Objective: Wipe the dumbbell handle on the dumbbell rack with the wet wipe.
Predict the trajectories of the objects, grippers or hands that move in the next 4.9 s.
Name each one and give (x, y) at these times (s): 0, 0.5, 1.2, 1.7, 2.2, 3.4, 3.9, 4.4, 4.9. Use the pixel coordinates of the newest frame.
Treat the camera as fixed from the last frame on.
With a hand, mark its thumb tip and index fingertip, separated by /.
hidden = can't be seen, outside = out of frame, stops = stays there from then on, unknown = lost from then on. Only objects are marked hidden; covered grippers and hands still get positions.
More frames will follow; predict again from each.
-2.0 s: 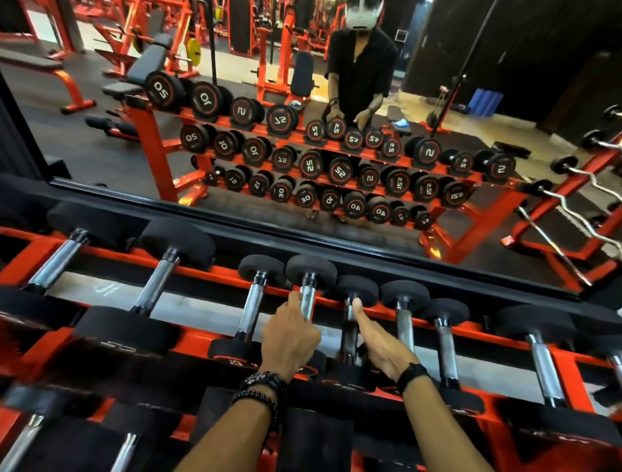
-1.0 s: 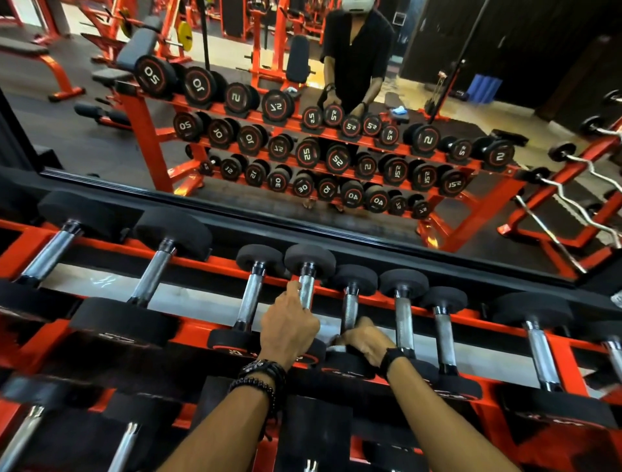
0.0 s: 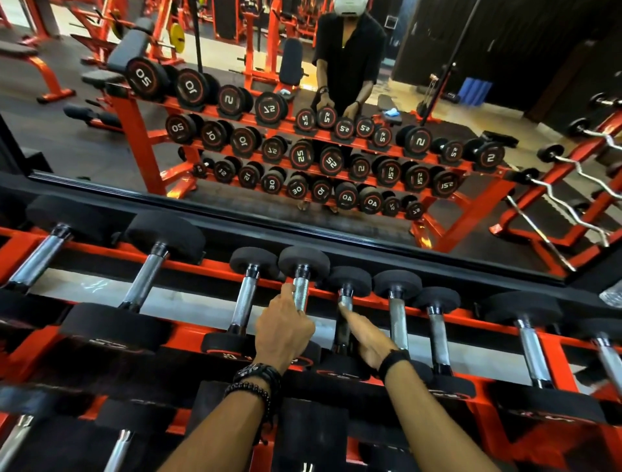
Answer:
white wet wipe: hidden hidden (341, 304) (340, 304) (347, 300) (358, 339) (331, 317) (333, 319) (338, 317)
right hand: (336, 301)/(342, 315) (353, 297)/(344, 313) (350, 308)/(345, 309) (347, 305)/(341, 310) (354, 305)/(348, 303) (365, 332)/(350, 326) (345, 304)/(340, 306) (321, 313)/(333, 311) (342, 317)/(339, 312)

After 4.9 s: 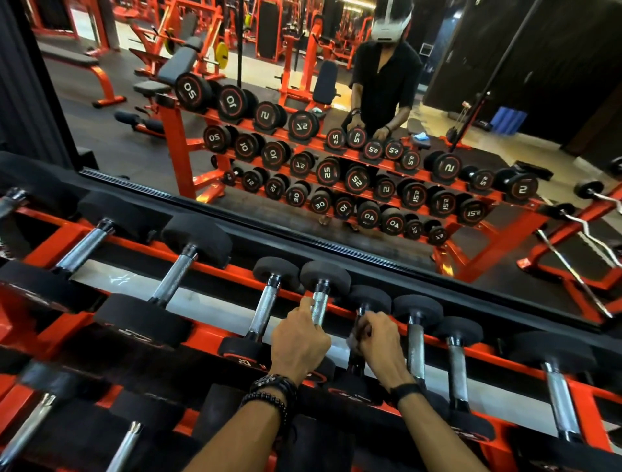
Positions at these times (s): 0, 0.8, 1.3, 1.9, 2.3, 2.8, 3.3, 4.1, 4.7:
white wet wipe: (354, 336) (353, 349) (372, 312) (351, 318) (354, 309) (373, 314) (375, 313) (449, 370) (419, 370)
left hand: (316, 325)/(315, 304) (317, 326)/(317, 305) (318, 327)/(317, 307) (317, 327)/(317, 305) (317, 326)/(317, 305) (317, 325)/(317, 304) (317, 328)/(315, 303) (342, 332)/(335, 307) (333, 325)/(331, 317)
right hand: (358, 337)/(356, 332) (361, 356)/(358, 358) (375, 329)/(366, 321) (350, 313)/(349, 313) (350, 310)/(358, 326) (373, 333)/(366, 329) (365, 326)/(365, 331) (446, 378)/(444, 372) (425, 386)/(425, 381)

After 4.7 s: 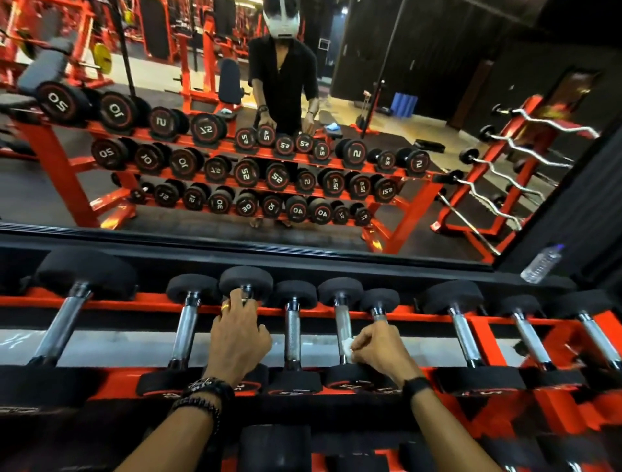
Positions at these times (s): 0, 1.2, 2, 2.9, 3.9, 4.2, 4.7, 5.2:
white wet wipe: (349, 347) (326, 358) (346, 348) (358, 356) (337, 332) (343, 348) (336, 320) (338, 306)
right hand: (356, 360)/(355, 356) (321, 345)/(345, 345) (350, 361)/(353, 349) (364, 351)/(355, 356) (345, 326)/(341, 329) (345, 354)/(344, 348) (349, 326)/(343, 329) (347, 315)/(341, 316)

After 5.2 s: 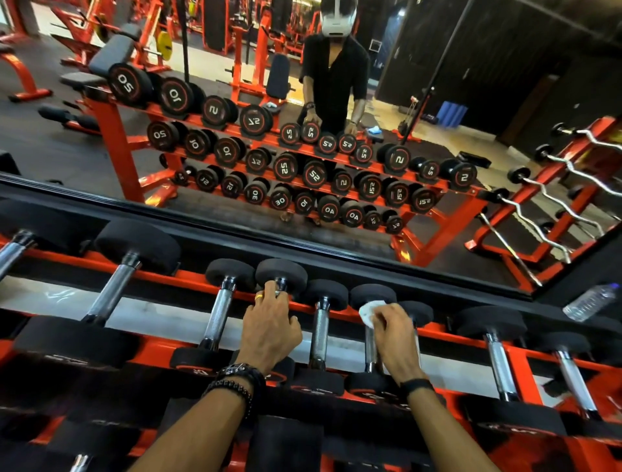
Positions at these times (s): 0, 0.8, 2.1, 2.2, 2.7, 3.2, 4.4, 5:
white wet wipe: (369, 312) (371, 349) (378, 312) (380, 324) (384, 343) (386, 344) (359, 331) (368, 316)
right hand: (377, 323)/(372, 323) (378, 353)/(371, 357) (383, 315)/(377, 318) (387, 335)/(382, 343) (389, 351)/(381, 354) (387, 349)/(380, 346) (349, 326)/(352, 327) (373, 323)/(373, 321)

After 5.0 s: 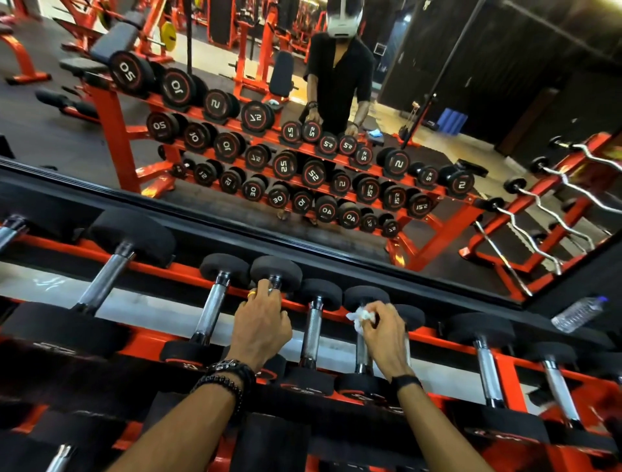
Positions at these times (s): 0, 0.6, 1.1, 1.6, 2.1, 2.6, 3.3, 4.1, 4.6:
white wet wipe: (361, 317) (364, 316) (375, 322) (369, 311) (372, 311) (374, 312) (352, 312) (354, 311) (365, 310)
right hand: (365, 324)/(366, 322) (375, 331)/(367, 328) (380, 335)/(371, 330) (375, 318)/(371, 311) (376, 313)/(376, 311) (377, 314)/(373, 313) (340, 321)/(343, 318) (363, 303)/(368, 322) (377, 313)/(371, 323)

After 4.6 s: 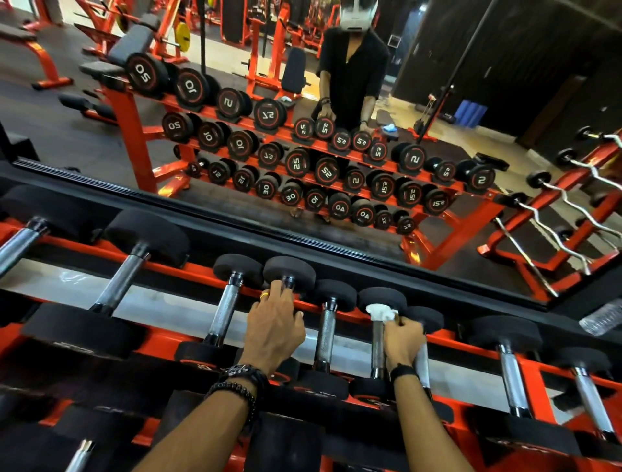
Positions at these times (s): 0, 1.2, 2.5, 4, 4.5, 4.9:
white wet wipe: (380, 312) (378, 310) (376, 361) outside (498, 408) (447, 394)
left hand: (303, 309)/(294, 304) (305, 311)/(294, 305) (311, 332)/(303, 339) (430, 414)/(410, 395) (401, 347)/(380, 328) (387, 349)/(369, 324)
right hand: (393, 315)/(387, 326) (390, 310)/(389, 317) (387, 366)/(388, 367) outside/(585, 470) (508, 414)/(514, 414) (458, 396)/(460, 397)

